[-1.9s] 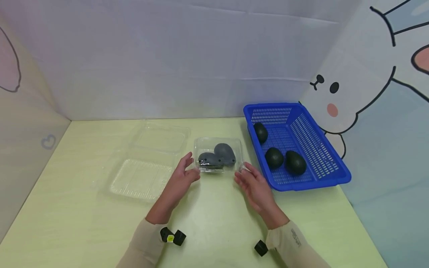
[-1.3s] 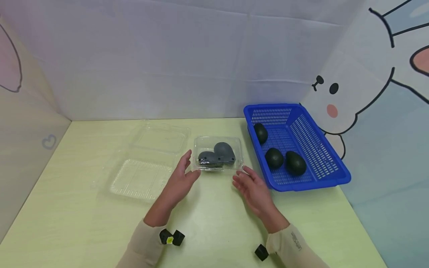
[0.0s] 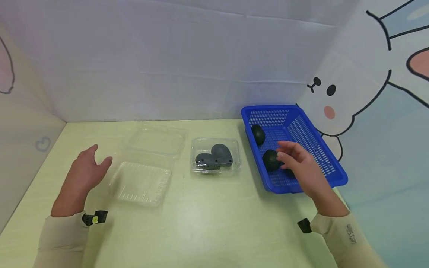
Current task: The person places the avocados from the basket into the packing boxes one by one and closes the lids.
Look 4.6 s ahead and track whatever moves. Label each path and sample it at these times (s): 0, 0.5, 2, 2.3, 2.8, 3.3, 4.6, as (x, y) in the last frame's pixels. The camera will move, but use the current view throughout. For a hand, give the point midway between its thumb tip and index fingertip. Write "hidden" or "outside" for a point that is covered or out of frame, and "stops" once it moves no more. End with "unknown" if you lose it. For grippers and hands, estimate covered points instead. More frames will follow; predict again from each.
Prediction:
large clear plastic clamshell box: (147, 163) (147, 163) (146, 174) (149, 175) stops
dark green avocado: (290, 169) (290, 169) (292, 162) (292, 162) (293, 160) (291, 146) (191, 165)
left hand: (100, 151) (102, 159) (113, 176) (115, 179) (117, 181) stops
right hand: (277, 148) (285, 144) (284, 160) (284, 160) (286, 156) (283, 141) (183, 166)

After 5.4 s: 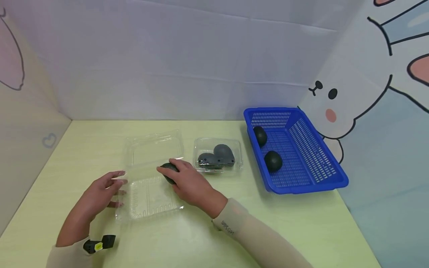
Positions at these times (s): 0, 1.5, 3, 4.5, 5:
dark green avocado: (171, 173) (168, 180) (170, 183) stops
right hand: (164, 177) (165, 180) (254, 123) (255, 137) (257, 140)

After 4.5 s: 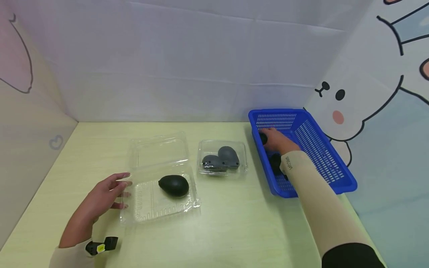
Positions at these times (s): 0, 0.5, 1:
dark green avocado: (264, 138) (267, 140) (278, 138)
right hand: (259, 139) (262, 141) (271, 140)

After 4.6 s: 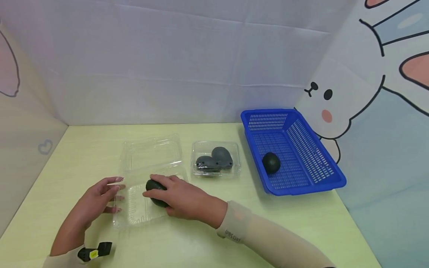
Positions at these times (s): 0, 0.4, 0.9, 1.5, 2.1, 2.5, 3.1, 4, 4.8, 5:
dark green avocado: (158, 193) (155, 199) (154, 199) (156, 202) (157, 205) stops
right hand: (154, 201) (150, 208) (150, 209) (152, 213) (156, 208) (178, 188) (211, 165) (252, 152) (266, 158) (264, 160)

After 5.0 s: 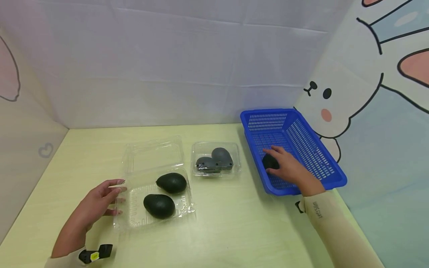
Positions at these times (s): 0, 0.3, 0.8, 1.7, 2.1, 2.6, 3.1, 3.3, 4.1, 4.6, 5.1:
dark green avocado: (271, 162) (270, 162) (270, 163) (272, 163) (272, 159) (270, 155) (269, 154) (269, 154) (261, 153) (252, 153) (239, 155)
right hand: (264, 161) (263, 162) (263, 164) (266, 165) (265, 161) (262, 159) (262, 158) (261, 157) (253, 158) (244, 160) (231, 162)

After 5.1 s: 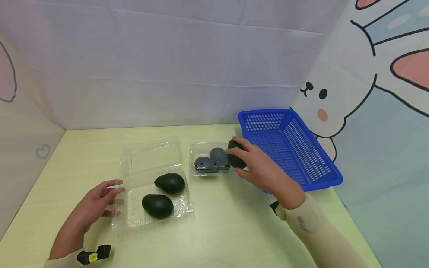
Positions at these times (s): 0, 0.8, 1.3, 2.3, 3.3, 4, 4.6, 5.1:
dark green avocado: (237, 154) (223, 155) (211, 157) (187, 163) (160, 174) (143, 185) stops
right hand: (229, 161) (215, 163) (204, 165) (180, 172) (153, 184) (136, 193) (133, 194) (132, 194)

